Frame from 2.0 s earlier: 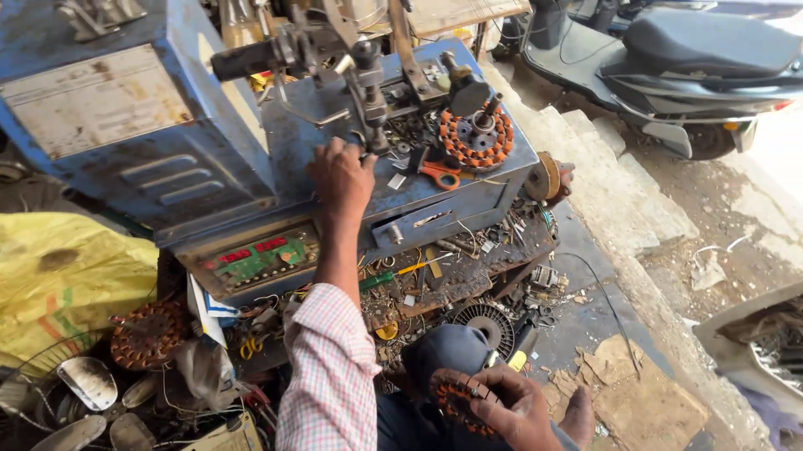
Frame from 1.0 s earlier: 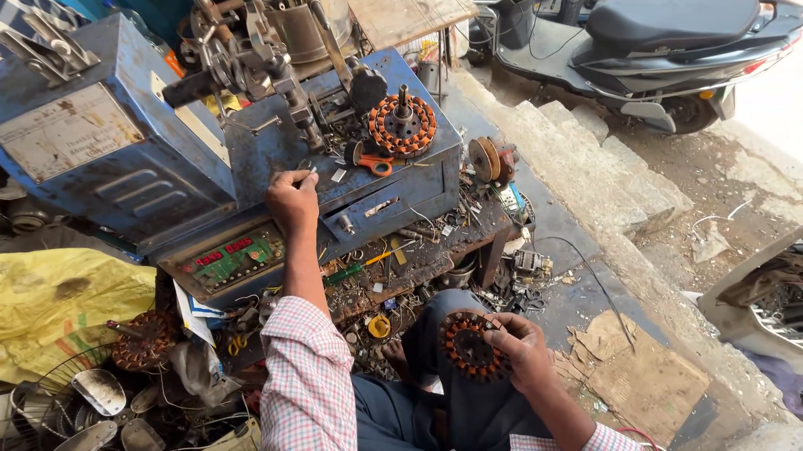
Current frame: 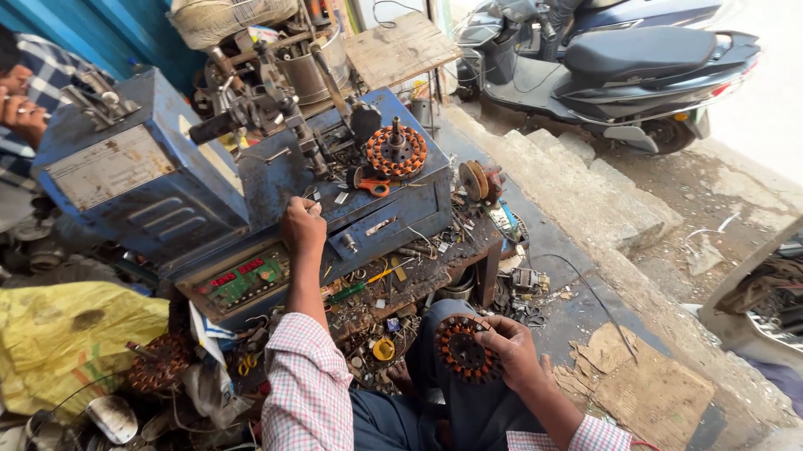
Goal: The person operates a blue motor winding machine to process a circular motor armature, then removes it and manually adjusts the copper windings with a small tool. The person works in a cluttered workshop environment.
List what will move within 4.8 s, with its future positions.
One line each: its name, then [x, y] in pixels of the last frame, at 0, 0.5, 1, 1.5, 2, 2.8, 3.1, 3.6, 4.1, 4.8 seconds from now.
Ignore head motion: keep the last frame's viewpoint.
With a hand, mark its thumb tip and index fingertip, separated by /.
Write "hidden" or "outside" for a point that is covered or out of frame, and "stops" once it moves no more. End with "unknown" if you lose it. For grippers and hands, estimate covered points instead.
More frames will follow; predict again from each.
copper-wound motor armature with shaft: [468, 348] [476, 344] [442, 361] outside outside outside outside outside outside outside
left hand: [317, 204]/[311, 206] [312, 198]/[307, 205] [372, 414]/[371, 413] outside outside outside outside outside outside outside
right hand: [481, 335]/[478, 325] [489, 331]/[486, 323] [455, 357]/[449, 343] outside outside outside outside outside stops

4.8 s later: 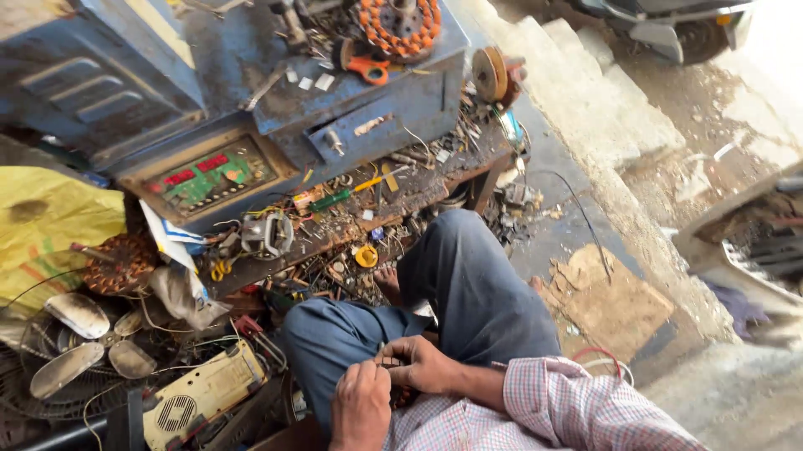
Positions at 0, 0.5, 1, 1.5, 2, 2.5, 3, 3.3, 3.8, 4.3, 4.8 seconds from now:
copper-wound motor armature with shaft: [394, 377] [377, 388] [380, 391] [387, 387] [378, 388] [364, 358] [425, 404] [417, 406] [424, 425] stops
left hand: [382, 389]/[381, 385] [369, 381]/[362, 368] [371, 390]/[368, 377] [373, 384]/[371, 381] [360, 391]/[361, 384] [327, 352]/[333, 351] [424, 358]/[433, 354] [365, 370]/[362, 366] outside/[397, 449] outside outside/[402, 448]
right hand: [382, 380]/[375, 375] [378, 384]/[375, 368] [382, 388]/[373, 373] [376, 393]/[372, 376] [378, 390]/[370, 372] [381, 373]/[373, 339] [429, 428]/[413, 402] [429, 416]/[419, 398] [445, 439]/[424, 416] [438, 438]/[424, 424] [439, 440]/[430, 422]

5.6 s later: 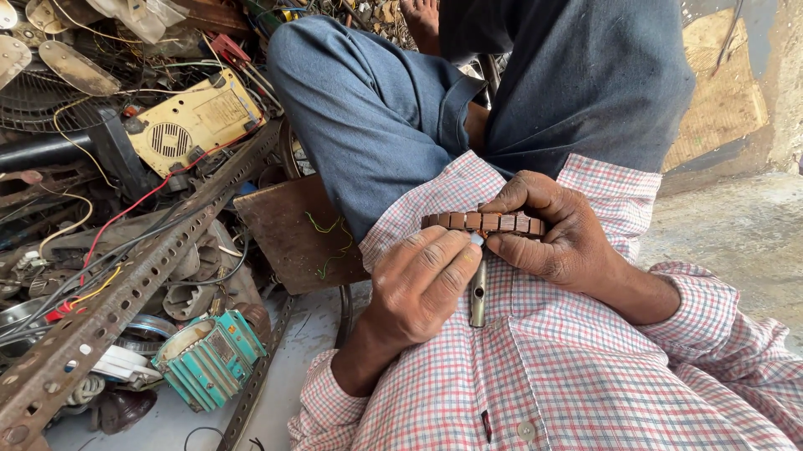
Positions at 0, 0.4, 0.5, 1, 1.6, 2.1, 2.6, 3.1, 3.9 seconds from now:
copper-wound motor armature with shaft: [483, 225] [483, 224] [484, 224] [494, 232] [478, 261] [465, 225] [460, 242] [457, 233] [427, 196]
left hand: [468, 259]/[476, 244] [475, 253]/[476, 236] [478, 255]/[479, 236] [486, 265]/[476, 234] [485, 287]/[466, 259] [443, 246]/[458, 234] [445, 259]/[437, 211] [447, 246]/[432, 224] [405, 117]/[400, 88]
right hand: [493, 248]/[490, 218] [493, 247]/[490, 219] [493, 246]/[490, 218] [500, 257]/[494, 225] [478, 289]/[492, 247] [477, 249]/[466, 219] [477, 264]/[454, 217] [466, 245]/[453, 222] [423, 187]/[418, 177]

